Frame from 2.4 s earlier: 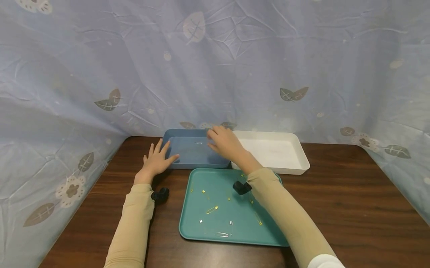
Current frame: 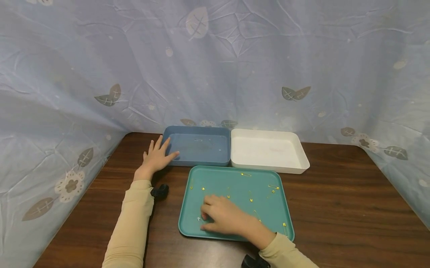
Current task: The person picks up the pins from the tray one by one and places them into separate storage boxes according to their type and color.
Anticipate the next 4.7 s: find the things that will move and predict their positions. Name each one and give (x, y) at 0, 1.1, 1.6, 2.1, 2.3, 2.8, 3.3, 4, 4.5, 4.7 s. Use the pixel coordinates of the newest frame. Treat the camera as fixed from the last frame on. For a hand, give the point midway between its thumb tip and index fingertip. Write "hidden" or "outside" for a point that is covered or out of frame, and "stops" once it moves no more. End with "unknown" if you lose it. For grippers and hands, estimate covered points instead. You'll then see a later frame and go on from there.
silver safety pin: (202, 218) (202, 220) (201, 219) (201, 217) (201, 210) (198, 192) (197, 174) (197, 153) (193, 143) (191, 141)
right hand: (204, 224) (207, 216) (207, 217) (207, 214) (206, 207) (203, 191) (203, 172) (202, 153) (196, 141) (193, 140)

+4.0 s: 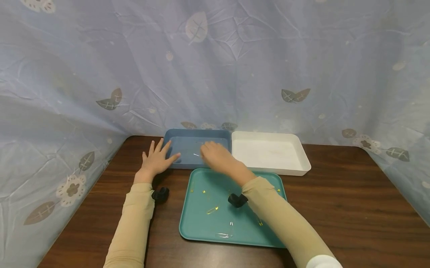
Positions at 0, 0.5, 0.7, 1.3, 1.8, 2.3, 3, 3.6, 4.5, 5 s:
silver safety pin: (198, 156) (194, 145) (191, 144) (187, 143) stops
right hand: (203, 155) (197, 144) (194, 142) (188, 135) (187, 134) (189, 135) (197, 143) (216, 158) (233, 194) (230, 214)

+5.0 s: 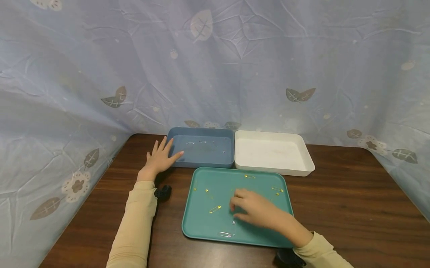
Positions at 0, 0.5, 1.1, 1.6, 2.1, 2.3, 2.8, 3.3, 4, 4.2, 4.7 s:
silver safety pin: (234, 225) (234, 225) (231, 225) (230, 224) (233, 213) (233, 205) (230, 186) (220, 168) (210, 152) (208, 150) (204, 148)
right hand: (233, 213) (233, 223) (236, 223) (236, 222) (238, 212) (239, 205) (235, 185) (225, 169) (215, 152) (212, 149) (206, 144)

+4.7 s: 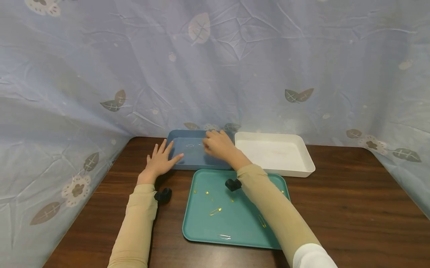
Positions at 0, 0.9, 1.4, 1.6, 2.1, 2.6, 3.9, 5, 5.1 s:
right hand: (205, 146) (209, 149) (211, 157) (213, 164) (217, 180) (220, 199) (228, 233) (228, 230) (228, 230)

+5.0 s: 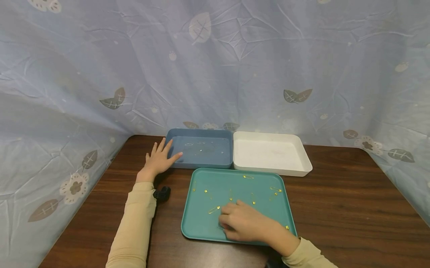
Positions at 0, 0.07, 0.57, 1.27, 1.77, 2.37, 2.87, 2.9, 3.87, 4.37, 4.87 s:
silver safety pin: (220, 228) (220, 227) (220, 219) (213, 196) (210, 178) (210, 163) (209, 153) (209, 153) (213, 147) stops
right hand: (227, 228) (227, 228) (224, 219) (219, 196) (215, 179) (214, 162) (211, 153) (211, 152) (214, 143) (222, 142) (236, 143)

